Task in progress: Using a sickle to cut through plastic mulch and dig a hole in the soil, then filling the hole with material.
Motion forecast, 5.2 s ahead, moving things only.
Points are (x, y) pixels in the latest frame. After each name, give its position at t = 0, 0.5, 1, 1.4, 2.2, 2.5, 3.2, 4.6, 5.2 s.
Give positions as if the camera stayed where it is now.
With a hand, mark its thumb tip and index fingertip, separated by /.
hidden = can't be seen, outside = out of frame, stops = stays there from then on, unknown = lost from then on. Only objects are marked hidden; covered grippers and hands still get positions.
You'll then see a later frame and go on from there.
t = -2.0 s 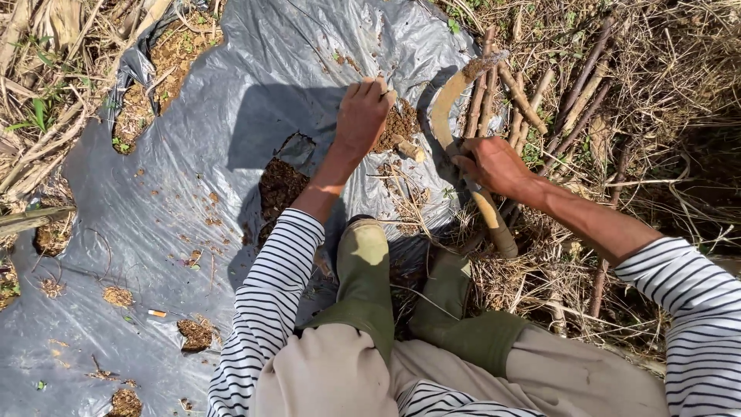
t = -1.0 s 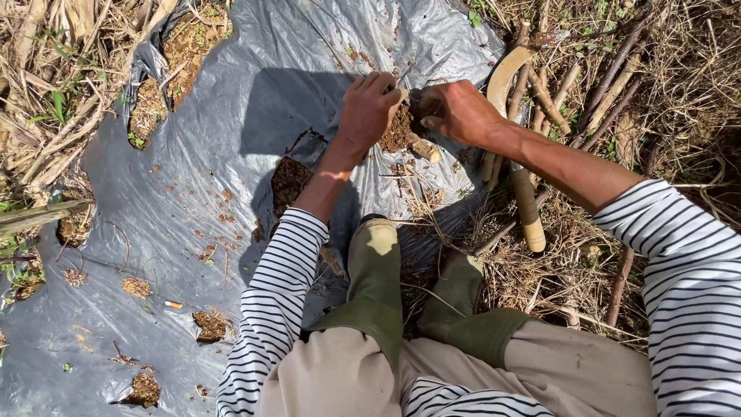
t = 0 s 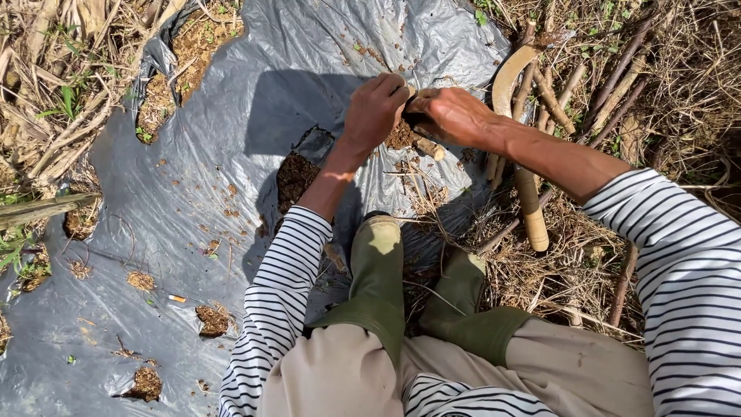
curved sickle with wooden handle: (506, 116) (506, 116) (506, 116) (506, 116) (506, 116) (506, 116) (522, 150) (569, 144) (582, 156)
bundle of stem cuttings: (529, 96) (529, 96) (529, 96) (529, 96) (529, 96) (529, 96) (529, 96) (539, 127) (542, 131)
left hand: (409, 93)/(408, 91) (380, 95)/(380, 93) (376, 111)/(379, 105) (371, 117)/(373, 108) (401, 150)/(404, 130) (402, 136)/(408, 120) (535, 176)/(544, 170) (548, 152)/(519, 99) (551, 144)/(520, 127)
right hand: (421, 120)/(422, 118) (403, 135)/(395, 120) (412, 96)/(387, 90) (402, 111)/(384, 107) (423, 115)/(405, 106) (436, 116)/(427, 114) (523, 186)/(536, 171) (534, 172)/(565, 163) (537, 182)/(580, 168)

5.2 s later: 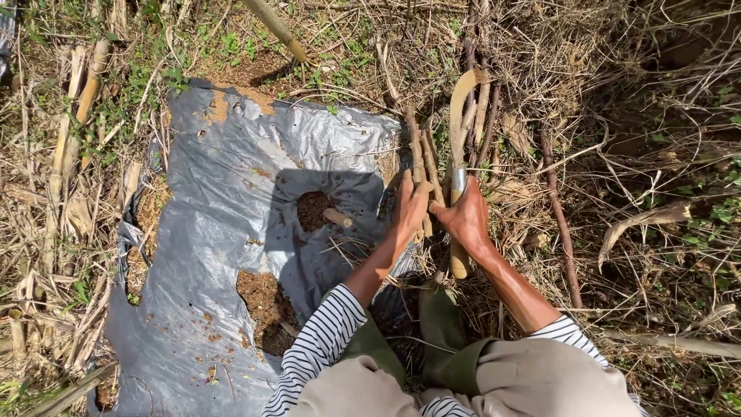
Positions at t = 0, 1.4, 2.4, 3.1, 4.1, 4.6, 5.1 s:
curved sickle with wooden handle: (459, 171) (293, 137) (438, 132) (490, 110) (460, 80) (488, 81) (521, 86)
bundle of stem cuttings: (421, 164) (268, 136) (269, 127) stops
left hand: (424, 175)/(406, 168) (278, 149)/(255, 141) (371, 162)/(374, 161) (371, 149)/(366, 140) (416, 155)/(417, 143) (386, 89)/(386, 104) (411, 65)/(419, 58)
right hand: (433, 208)/(466, 181) (300, 166)/(309, 149) (434, 160)/(441, 151) (474, 123)/(491, 126) (449, 91)/(458, 90) (479, 92)/(486, 96) (502, 97)/(508, 104)

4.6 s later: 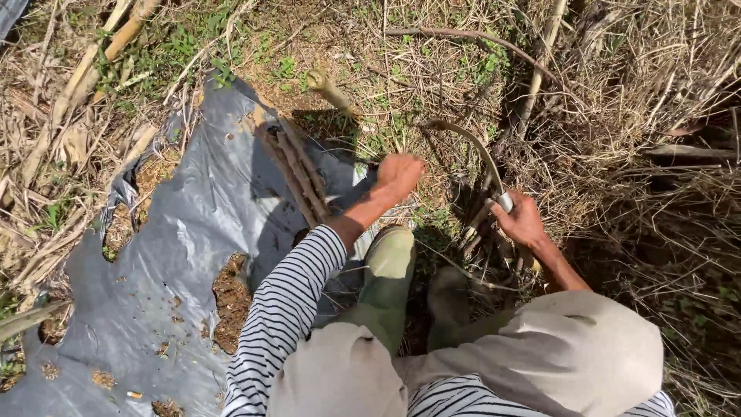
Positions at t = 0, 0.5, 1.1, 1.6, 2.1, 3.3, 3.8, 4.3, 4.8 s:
curved sickle with wooden handle: (502, 197) (528, 212) (517, 165) (520, 154) (530, 141) (531, 226) (525, 227) (479, 179) (457, 183)
left hand: (413, 163)/(408, 177) (443, 164)/(453, 159) (431, 143)/(430, 136) (413, 176)/(423, 164) (421, 127)/(440, 104) (440, 199)/(470, 160) (427, 188)/(442, 188) (401, 184)/(417, 154) (381, 180)/(395, 167)
right hand: (492, 205)/(496, 209) (508, 216)/(511, 223) (509, 170)/(496, 184) (510, 158)/(496, 181) (518, 146)/(506, 168) (521, 225)/(516, 252) (521, 226)/(515, 251) (475, 184)/(469, 202) (460, 190)/(461, 208)

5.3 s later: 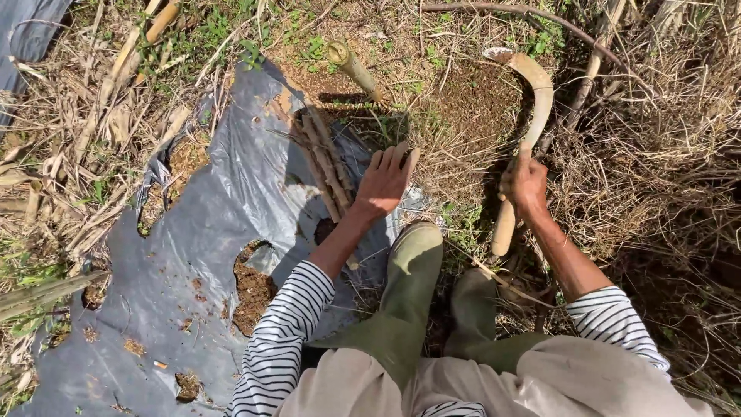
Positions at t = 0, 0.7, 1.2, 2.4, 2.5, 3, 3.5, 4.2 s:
curved sickle with wooden handle: (531, 137) (483, 167) (488, 153) (503, 169) (522, 183) (548, 150) (521, 160) (477, 166)
left hand: (403, 169)/(410, 156) (404, 173)/(413, 150) (405, 160)/(404, 148) (417, 151)/(421, 147) (422, 159)/(425, 155) (435, 186)/(438, 180) (412, 165)/(409, 159) (409, 162)/(406, 161)
right hand: (516, 155)/(504, 178) (490, 170)/(486, 191) (482, 168)/(480, 190) (503, 181)/(506, 196) (521, 192)/(524, 206) (530, 172)/(519, 190) (506, 174)/(505, 197) (484, 174)/(486, 194)

